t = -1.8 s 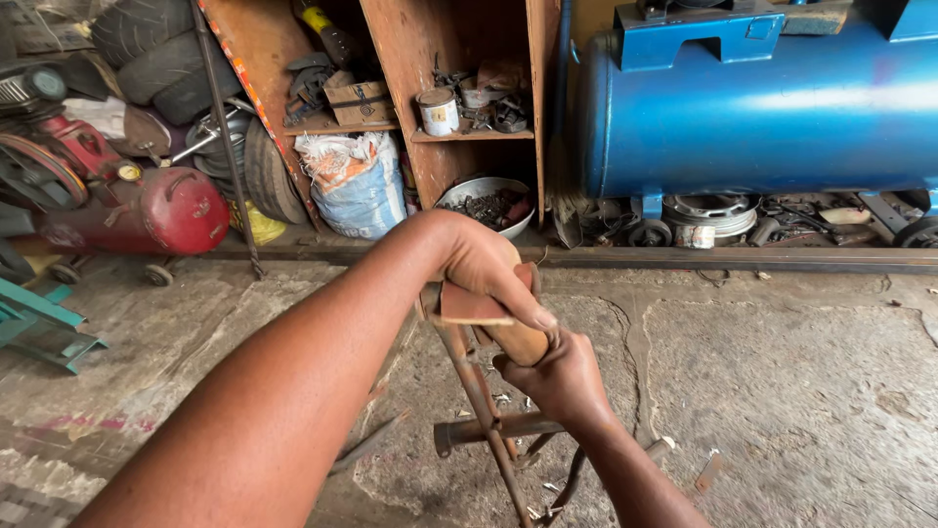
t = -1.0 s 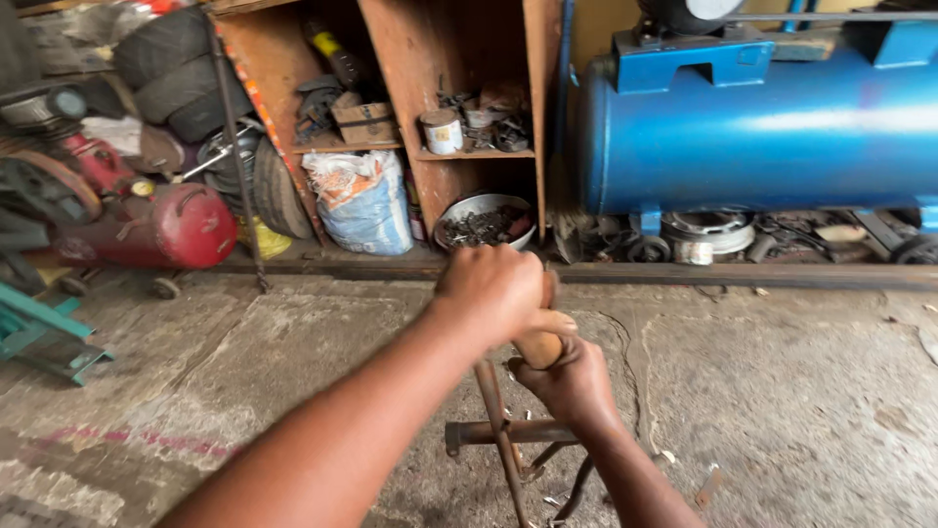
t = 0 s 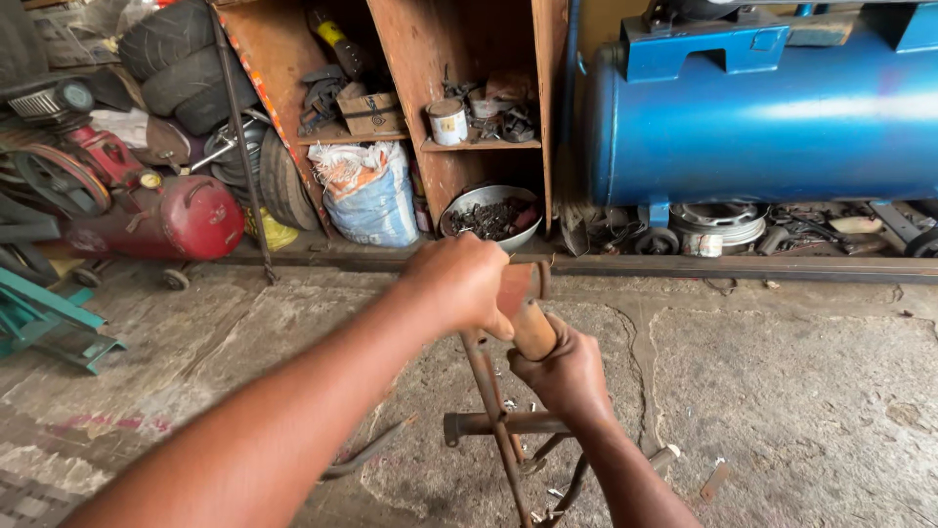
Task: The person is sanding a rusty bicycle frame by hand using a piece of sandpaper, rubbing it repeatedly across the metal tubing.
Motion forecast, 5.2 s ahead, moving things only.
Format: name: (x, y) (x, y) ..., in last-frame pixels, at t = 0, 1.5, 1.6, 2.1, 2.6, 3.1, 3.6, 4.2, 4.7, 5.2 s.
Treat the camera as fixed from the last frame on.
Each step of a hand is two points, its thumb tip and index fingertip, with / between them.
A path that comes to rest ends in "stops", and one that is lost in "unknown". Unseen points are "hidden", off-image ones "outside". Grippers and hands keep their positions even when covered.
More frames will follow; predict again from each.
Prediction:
piece of reddish-brown sandpaper: (514, 287) (424, 184) (450, 201) (501, 264) (525, 257) (501, 263) (524, 261) hidden hidden hidden
left hand: (503, 346)/(477, 296) (482, 179)/(436, 183) (510, 203)/(461, 208) (504, 307)/(494, 258) (529, 302)/(507, 248) (532, 309)/(499, 220) (552, 316)/(515, 221) (561, 351)/(520, 288) (595, 302)/(527, 271) (591, 303)/(524, 266)

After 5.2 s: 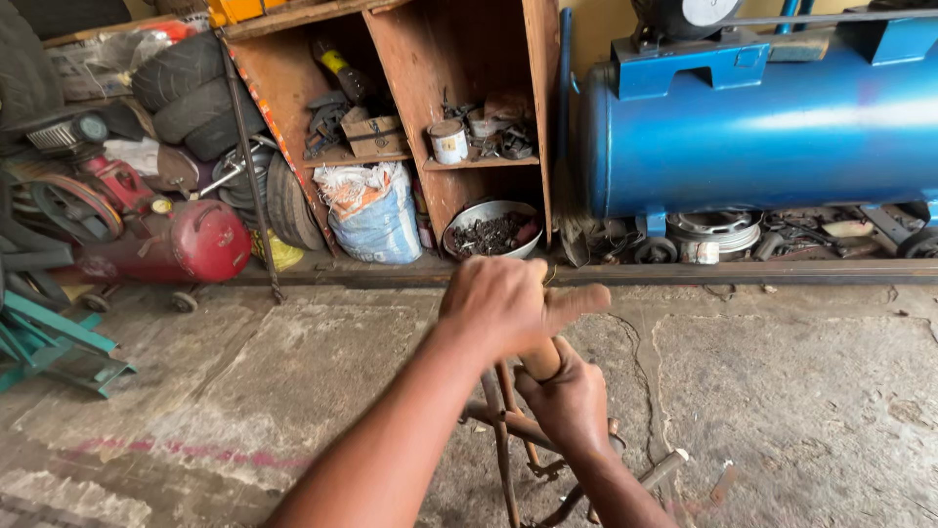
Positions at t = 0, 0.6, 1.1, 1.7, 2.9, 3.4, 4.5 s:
rusty bicycle frame: (513, 396) (511, 400) (504, 397) (496, 397) (498, 412) (509, 421) (492, 392)
left hand: (597, 318)/(530, 282) (598, 301)/(522, 307) (577, 291)/(515, 299) (561, 287)/(517, 255) (548, 298)/(497, 271) (562, 310)/(510, 269) (611, 322)/(564, 256)
right hand: (528, 377)/(530, 355) (522, 372)/(536, 344) (514, 368)/(518, 348) (509, 367)/(512, 347) (499, 369)/(505, 368) (513, 363)/(516, 364) (565, 339)/(541, 316)

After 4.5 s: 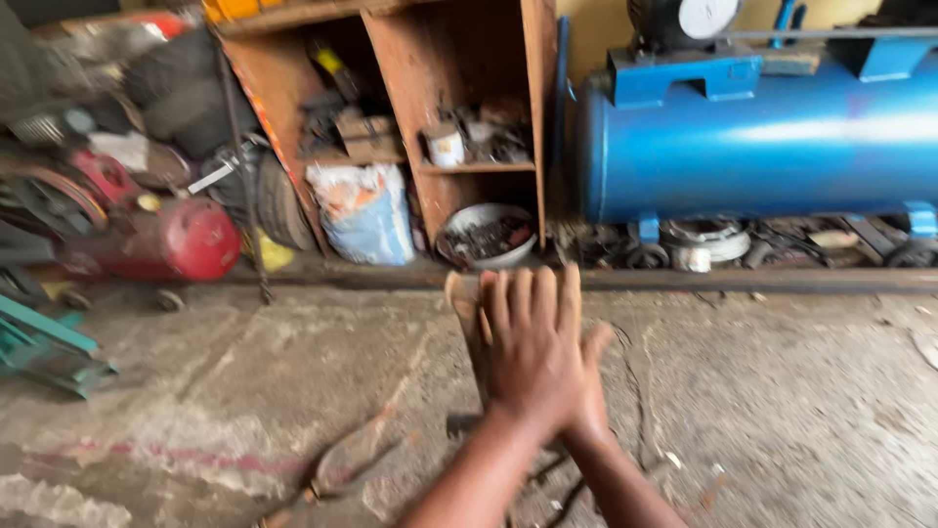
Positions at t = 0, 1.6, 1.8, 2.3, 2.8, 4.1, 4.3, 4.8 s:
rusty bicycle frame: (491, 399) (499, 417) (516, 429) (518, 426) (501, 390) (534, 402) (513, 394) (464, 395)
piece of reddish-brown sandpaper: hidden hidden hidden hidden (492, 287) hidden hidden (544, 287)
left hand: (615, 328)/(567, 262) (610, 338)/(551, 257) (616, 324)/(544, 283) (610, 334)/(547, 263) (477, 294)/(487, 276) (553, 360)/(531, 331) (528, 352)/(495, 292) (410, 311)/(404, 312)
right hand: (564, 345)/(540, 322) (511, 356)/(533, 318) (515, 378)/(524, 369) (518, 368)/(526, 359) (511, 383)/(519, 361) (479, 308)/(493, 259) (494, 296)/(491, 252) (596, 259)/(564, 233)

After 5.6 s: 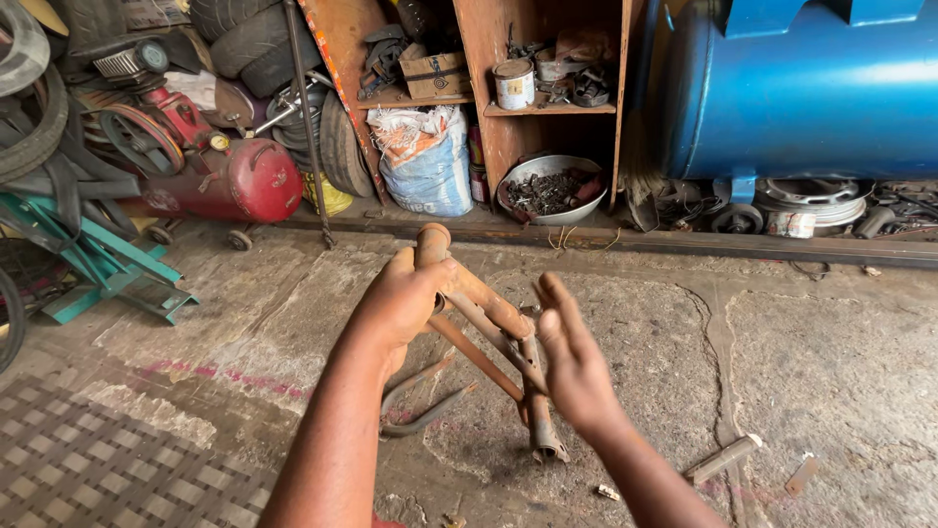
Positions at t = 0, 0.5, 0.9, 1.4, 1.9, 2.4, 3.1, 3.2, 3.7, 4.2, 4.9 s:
rusty bicycle frame: (491, 330) (505, 343) (513, 343) (520, 344) (522, 350) (520, 356) (521, 342) (530, 358) (528, 348) (521, 356) (516, 360)
piece of reddish-brown sandpaper: (541, 298) (512, 314) (490, 327) (463, 342) (447, 367) (438, 376) hidden hidden hidden (470, 374) hidden
left hand: (449, 266)/(449, 267) (449, 262)/(421, 228) (453, 269)/(462, 248) (463, 265)/(477, 252) (460, 269)/(473, 255) (460, 270)/(474, 263) (466, 255)/(477, 257) (482, 251)/(489, 255) (479, 247)/(483, 254) (461, 259)/(477, 267) (471, 237)/(445, 227)
right hand: (545, 312)/(550, 272) (466, 403)/(485, 350) (442, 373)/(454, 316) (453, 364)/(475, 319) (449, 379)/(475, 322) (439, 371)/(460, 325) (471, 391)/(502, 336) (449, 375)/(486, 321) (445, 364)/(470, 313) (467, 386)/(487, 334) (450, 379)/(486, 331)

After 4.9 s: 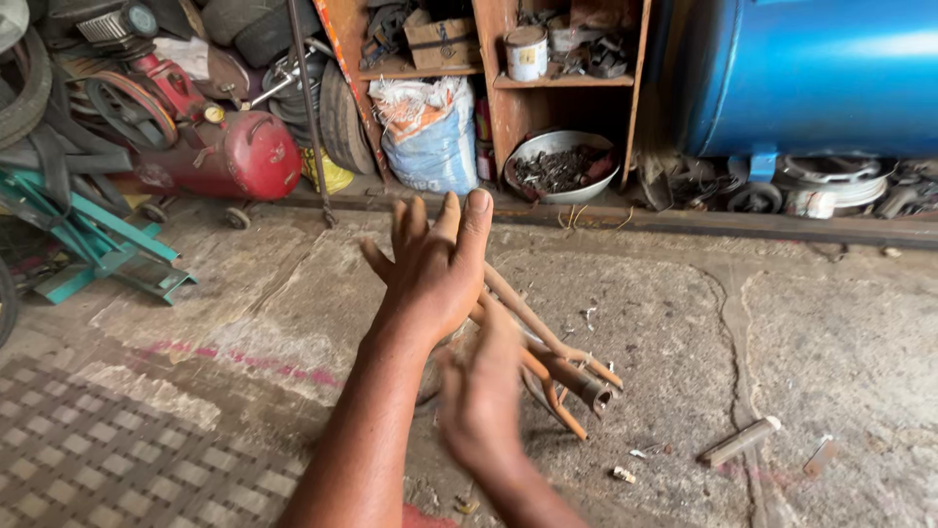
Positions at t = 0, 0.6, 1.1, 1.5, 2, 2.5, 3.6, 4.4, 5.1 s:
rusty bicycle frame: (528, 334) (496, 301) (550, 325) (559, 330) (525, 316) (524, 301) (532, 283) stops
piece of reddish-brown sandpaper: hidden hidden hidden hidden (600, 345) (515, 357) hidden hidden hidden
left hand: (481, 199)/(450, 191) (479, 214)/(460, 233) (514, 225)/(476, 230) (528, 229)/(498, 219) (528, 196)/(504, 184) (531, 199)/(513, 193) (532, 178)/(524, 169) (530, 175)/(520, 173) (533, 174)/(526, 182)
right hand: (455, 355)/(494, 303) (498, 334)/(523, 282) (495, 314)/(538, 269) (520, 312)/(552, 267) (617, 352)/(614, 322) (517, 365)/(520, 333) (564, 339)/(560, 310) (530, 373)/(528, 334) (541, 354)/(534, 322)

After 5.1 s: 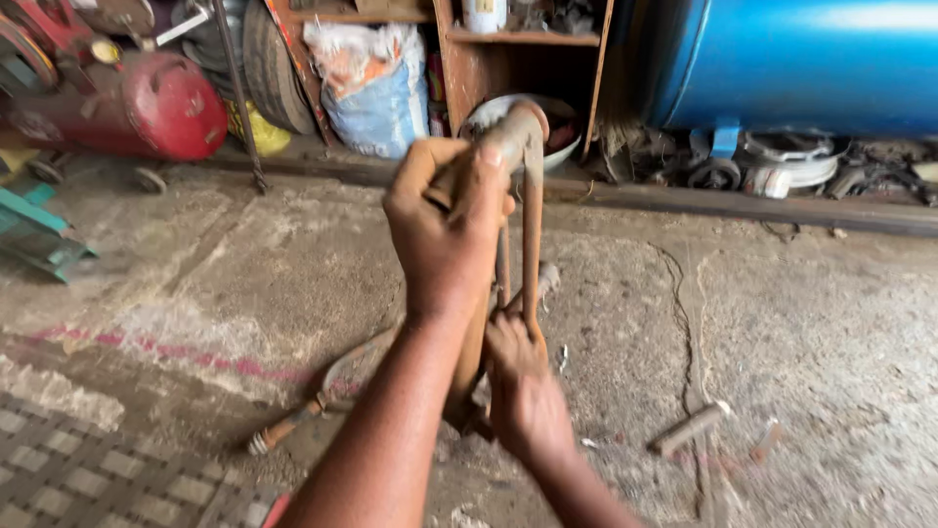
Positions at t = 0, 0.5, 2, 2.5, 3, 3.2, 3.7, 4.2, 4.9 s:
rusty bicycle frame: (495, 293) (497, 291) (525, 287) (538, 270) (510, 280) (559, 192) (524, 166) (478, 115) outside
piece of reddish-brown sandpaper: hidden hidden (602, 301) (574, 293) (565, 244) hidden hidden hidden hidden
left hand: (491, 146)/(482, 156) (488, 138)/(473, 145) (560, 151)/(550, 82) (571, 122)/(538, 85) (577, 110)/(478, 43) (615, 148)/(550, 97) (725, 506)/(684, 479) (593, 369)/(545, 292) (319, 118)/(319, 101)
right hand: (498, 362)/(491, 324) (519, 364)/(516, 322) (607, 321)/(625, 280) (566, 293)/(582, 272) (542, 236)/(546, 228) (579, 183)/(581, 174) (641, 35)/(640, 28) outside (790, 13)/(779, 22)

